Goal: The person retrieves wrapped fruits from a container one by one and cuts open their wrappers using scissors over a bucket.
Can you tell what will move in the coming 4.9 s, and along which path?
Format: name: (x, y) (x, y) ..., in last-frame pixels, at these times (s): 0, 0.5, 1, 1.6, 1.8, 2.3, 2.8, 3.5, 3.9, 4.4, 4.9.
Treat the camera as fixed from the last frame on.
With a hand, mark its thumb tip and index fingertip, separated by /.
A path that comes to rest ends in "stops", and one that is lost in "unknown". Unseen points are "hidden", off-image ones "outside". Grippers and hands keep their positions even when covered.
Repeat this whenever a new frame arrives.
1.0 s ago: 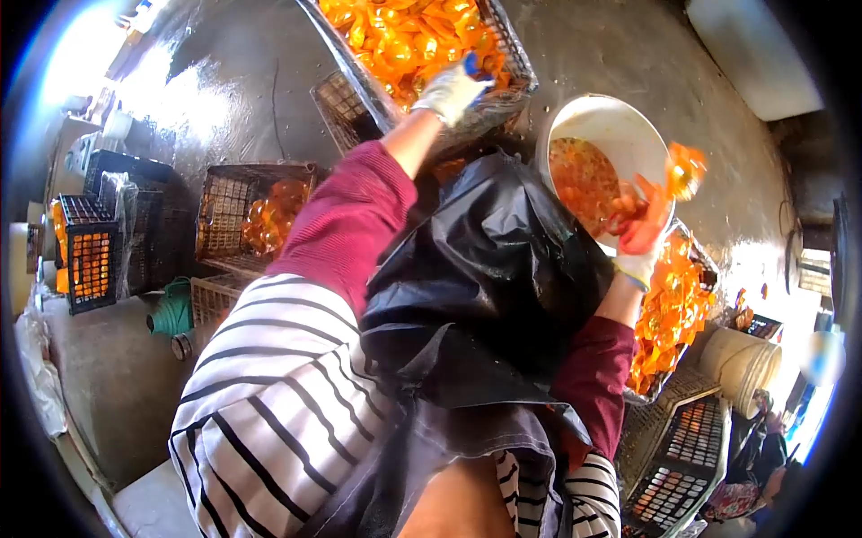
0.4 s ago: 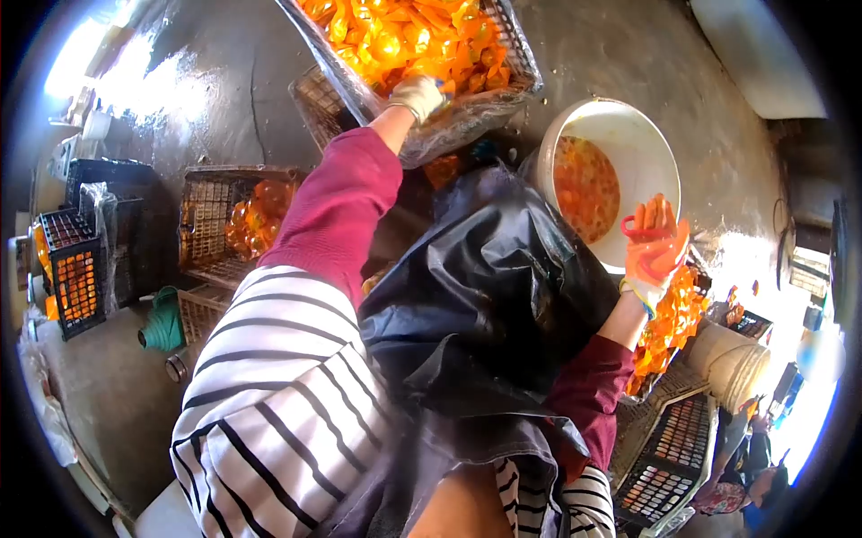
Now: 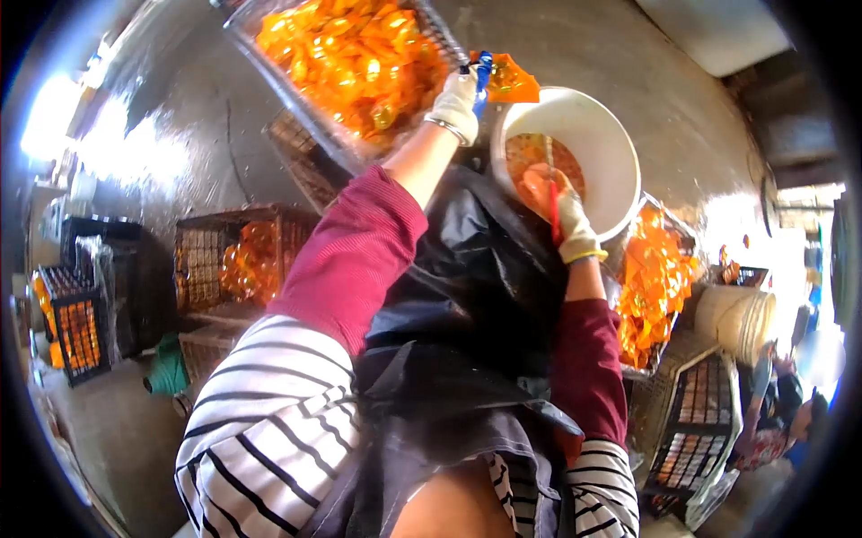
red-handled scissors: (552, 192) (562, 194) (565, 187) (578, 181) (580, 181) (568, 189) (573, 188) (578, 190) (606, 207) (607, 194) (588, 194)
fruit in orange wrapper: (508, 81) (547, 103) (574, 129) (578, 136) (579, 134) (570, 144) (578, 141) (579, 136) (654, 151) hidden hidden
left hand: (488, 63)/(482, 74) (534, 85)/(533, 95) (559, 108)/(557, 101) (559, 139)/(551, 128) (566, 140)/(553, 138) (549, 124)/(540, 113) (573, 108)/(567, 108) (580, 136)/(569, 123) (571, 147)/(558, 138) (396, 108)/(370, 90) (406, 106)/(405, 103)
right hand: (544, 177)/(539, 167) (545, 179)/(547, 172) (558, 167)/(549, 168) (575, 167)/(569, 165) (571, 171)/(567, 164) (563, 179)/(564, 177) (558, 176)/(552, 186) (587, 180)/(572, 173) (628, 181)/(617, 171) (654, 196)/(627, 169) (622, 172)/(600, 165)

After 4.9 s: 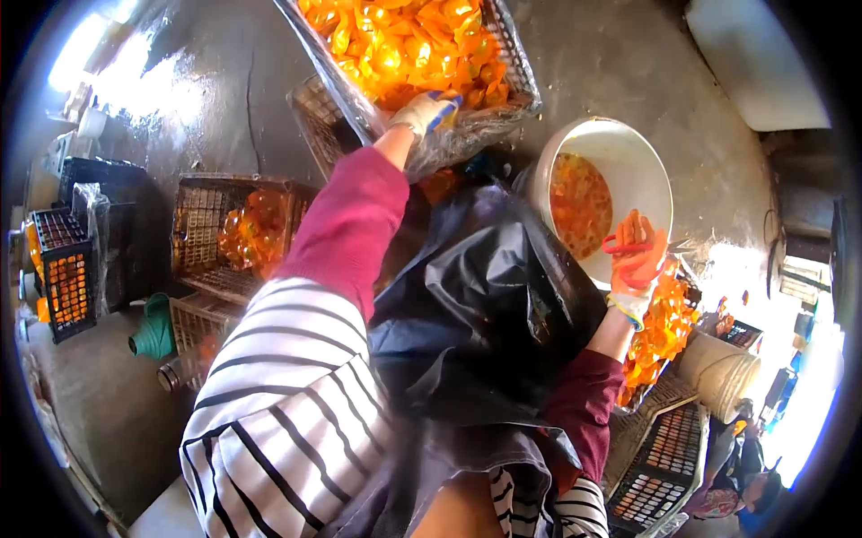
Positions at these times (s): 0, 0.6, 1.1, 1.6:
red-handled scissors: (625, 246) (608, 246) (607, 238) (613, 234)
fruit in orange wrapper: hidden (599, 137) (637, 171) (629, 169)
left hand: (453, 102)/(450, 97) (600, 111)/(594, 113) (641, 151)/(639, 152) (638, 174)/(628, 167)
right hand: (664, 235)/(644, 220) (603, 232)/(599, 223) (603, 218)/(597, 208) (607, 221)/(602, 217)

